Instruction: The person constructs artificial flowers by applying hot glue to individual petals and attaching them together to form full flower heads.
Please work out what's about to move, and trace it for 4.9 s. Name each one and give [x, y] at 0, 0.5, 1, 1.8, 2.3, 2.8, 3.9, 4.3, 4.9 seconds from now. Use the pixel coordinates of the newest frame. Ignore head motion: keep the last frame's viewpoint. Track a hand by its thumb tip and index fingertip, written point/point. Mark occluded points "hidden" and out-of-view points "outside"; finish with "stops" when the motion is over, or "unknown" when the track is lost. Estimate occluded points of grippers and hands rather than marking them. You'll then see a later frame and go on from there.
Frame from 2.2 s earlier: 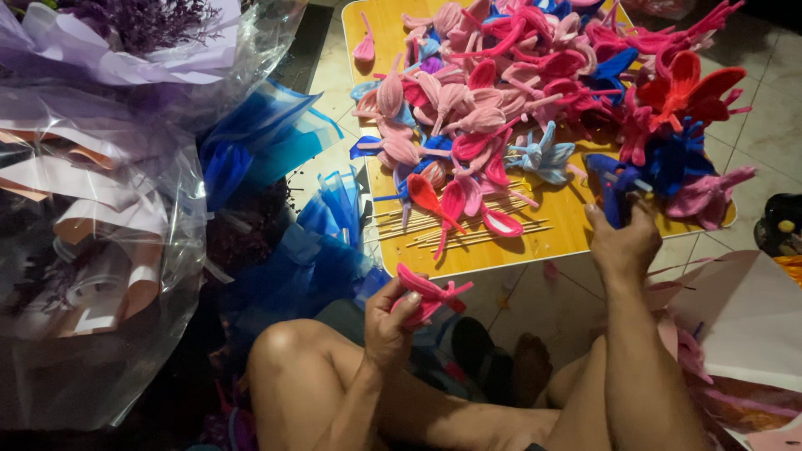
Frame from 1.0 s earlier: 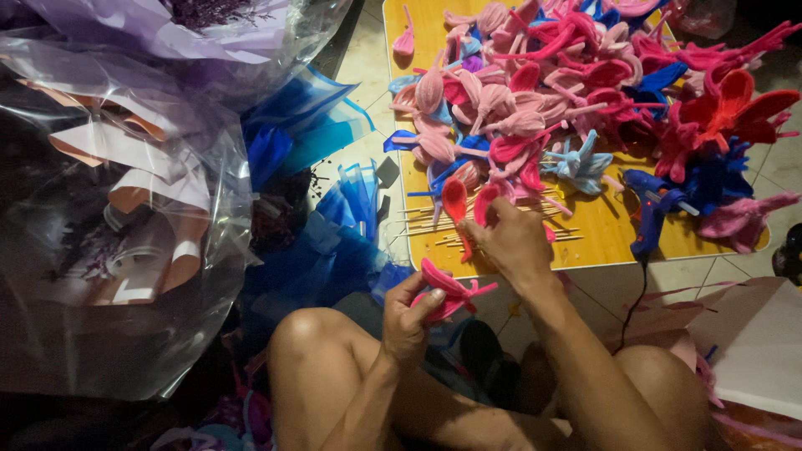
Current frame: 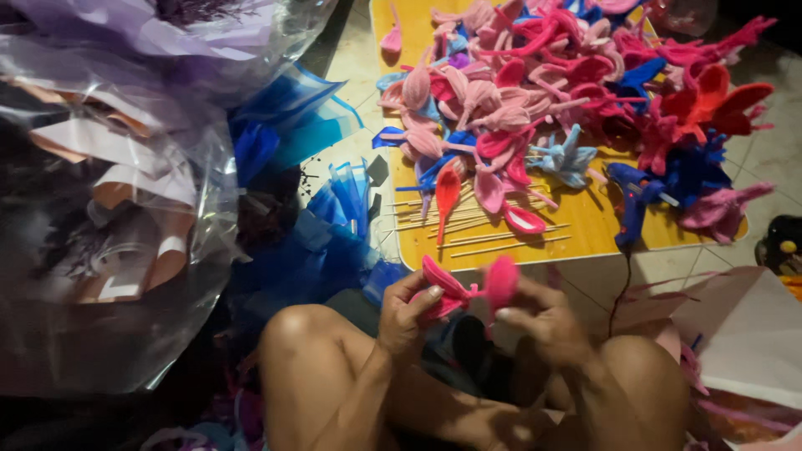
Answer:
hot pink flower head: [444, 288] [444, 301] [440, 292] [457, 303] [456, 305] [454, 300] stops
left hand: [438, 291]/[444, 275] [440, 347]/[444, 255] [465, 314]/[453, 278] [475, 321]/[467, 302] [473, 322]/[466, 303] [468, 318]/[465, 302] [474, 318]/[462, 313] [470, 318]/[464, 310] [470, 319]/[465, 306]
right hand: [489, 309]/[484, 276] [482, 308]/[475, 292] [481, 307]/[470, 288] [485, 308]/[485, 307] [479, 305]/[478, 306] [479, 311]/[476, 310] [479, 307]/[479, 303] [478, 313]/[478, 311] [478, 313]/[477, 304]

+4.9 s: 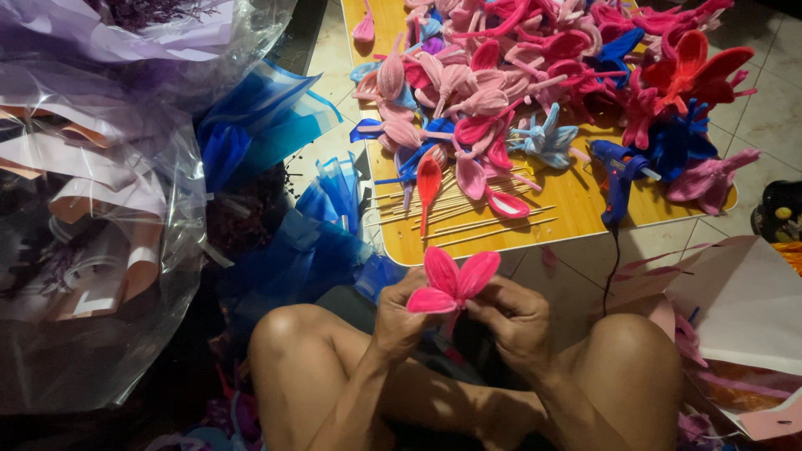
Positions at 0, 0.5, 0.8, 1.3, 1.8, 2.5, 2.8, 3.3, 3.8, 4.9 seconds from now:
hot pink flower head: [437, 286] [443, 287] [444, 292] [445, 290] [444, 281] [442, 285] [442, 281] [422, 280] [428, 263] [443, 234]
hot pink petal: [477, 273] [485, 294] [487, 299] [487, 296] [486, 288] [485, 292] [483, 287] [457, 254] [431, 232] [454, 211]
left hand: [455, 309]/[450, 297] [443, 310]/[444, 312] [451, 312]/[446, 309] [448, 308]/[446, 311] [450, 308]/[447, 310] [446, 305]/[447, 311] [444, 305]/[445, 309] [431, 303]/[440, 297] [460, 305]/[443, 280] [419, 275]/[417, 310]
right hand: [463, 303]/[461, 294] [460, 317]/[465, 305] [461, 317]/[465, 313] [460, 317]/[466, 312] [459, 315]/[467, 301] [457, 312]/[463, 306] [459, 307]/[463, 303] [448, 322]/[451, 280] [457, 274]/[461, 261] [515, 194]/[518, 179]

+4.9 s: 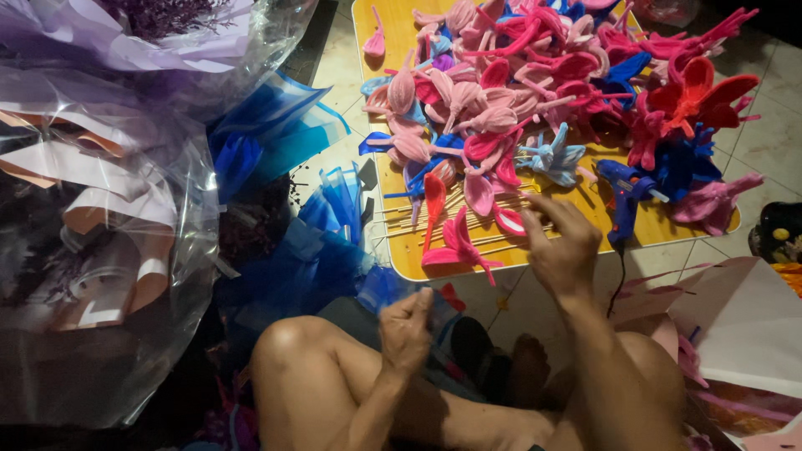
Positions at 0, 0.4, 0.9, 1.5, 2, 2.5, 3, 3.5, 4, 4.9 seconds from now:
blue hot glue gun: [628, 192] [628, 192] [628, 192] [630, 193] [644, 241] [548, 323] [544, 322] [537, 325] [532, 326] [636, 187]
hot pink petal: [481, 145] [472, 149] [587, 201] [473, 310] [463, 304] [457, 301] [458, 300] [452, 296] [443, 290] [443, 294]
left hand: [426, 290]/[423, 326] [471, 312]/[472, 304] [474, 319]/[474, 309] [470, 316]/[473, 320] [459, 309]/[457, 304] [454, 306]/[451, 299] [455, 307]/[453, 301] [450, 303]/[449, 296] [436, 296]/[436, 293] [434, 297]/[435, 292]
right hand: [524, 212]/[527, 198] [470, 164]/[471, 147] [592, 190]/[603, 224] [608, 205]/[650, 190] [625, 253]/[619, 262] [540, 338]/[550, 319] [537, 337]/[546, 322] [530, 340]/[542, 326] [526, 344]/[535, 333] [610, 202]/[635, 198]

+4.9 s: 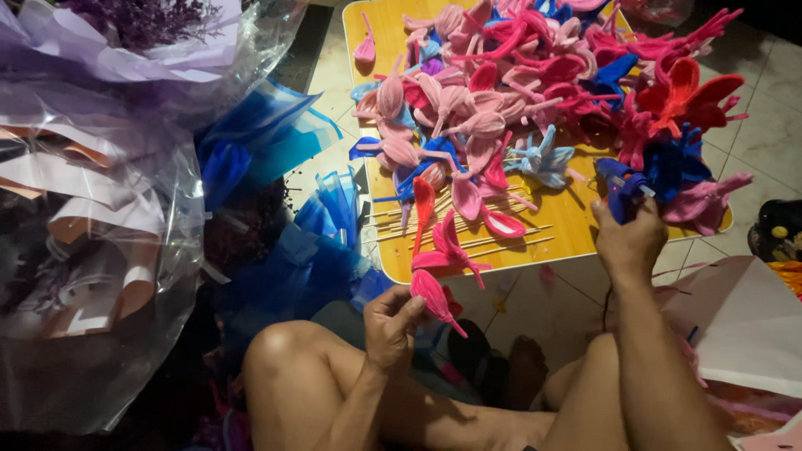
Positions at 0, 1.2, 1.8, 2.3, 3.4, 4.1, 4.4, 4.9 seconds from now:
hot pink petal: [430, 296] [441, 300] [451, 308] [456, 307] stops
hot pink petal: [495, 172] [549, 254] [512, 306] [502, 306] [492, 304] stops
left hand: [421, 299]/[423, 294] [436, 306]/[436, 301] [446, 311]/[447, 306] [452, 312]/[451, 313] [464, 319]/[457, 309] [465, 323]/[453, 311] [467, 326]/[457, 311] [466, 327]/[457, 316]
right hand: [596, 202]/[622, 197] [574, 227]/[553, 222] [512, 307]/[516, 280] [504, 312]/[510, 296] [489, 314]/[499, 301] [481, 327]/[487, 312] [481, 325]/[486, 314] [479, 328]/[483, 318]

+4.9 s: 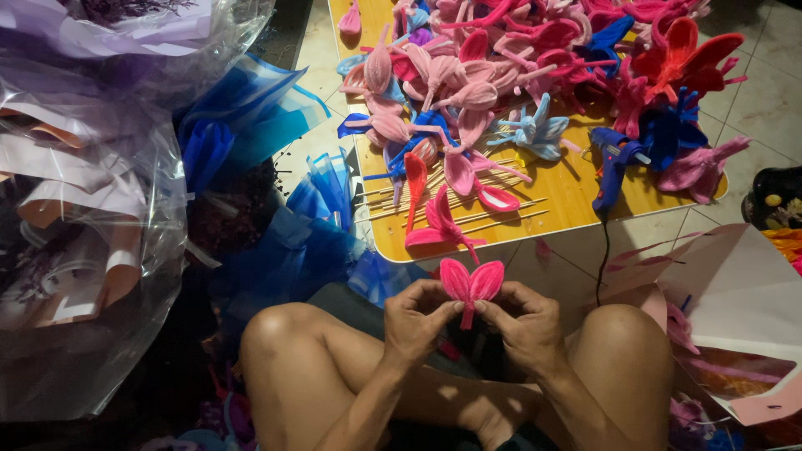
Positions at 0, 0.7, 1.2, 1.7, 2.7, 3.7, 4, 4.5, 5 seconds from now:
right hand: [476, 304]/[480, 294] [473, 302]/[477, 292] [472, 300]/[468, 289] [474, 302]/[469, 303] [469, 309]/[468, 299] [470, 303]/[469, 311] [467, 306]/[465, 301] [473, 302]/[475, 317] [471, 301]/[466, 297]

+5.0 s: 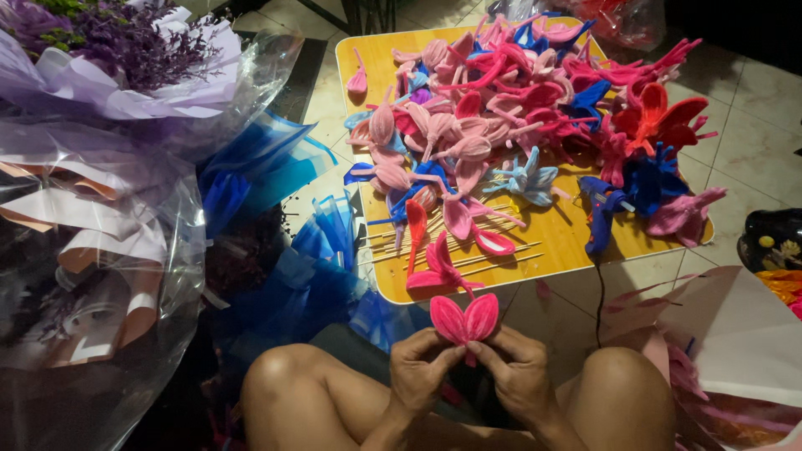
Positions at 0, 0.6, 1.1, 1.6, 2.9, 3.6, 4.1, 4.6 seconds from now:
hot pink flower head: [432, 272] [432, 272] [432, 272] [432, 272] [418, 298] [446, 317] [441, 323] [433, 331]
hot pink petal: [442, 249] [442, 249] [442, 249] [442, 249] [413, 270] [459, 287] [458, 291] [451, 296]
hot pink petal: [447, 318] [447, 319] [447, 316] [437, 315] [528, 236] [538, 234] stops
hot pink petal: [481, 317] [480, 320] [478, 313] [468, 311] [554, 238] stops
left hand: [464, 347]/[463, 344] [463, 346]/[461, 349] [459, 344]/[457, 341] [458, 339]/[454, 345] [408, 307]/[404, 300] [439, 329]/[443, 322] [457, 340]/[458, 334] [452, 342]/[447, 326]
right hand: [471, 344]/[466, 340] [465, 344]/[466, 356] [469, 343]/[464, 342] [464, 345]/[468, 345] [546, 266]/[556, 264] [469, 357]/[478, 312] [467, 339]/[465, 314] [462, 349]/[468, 311]

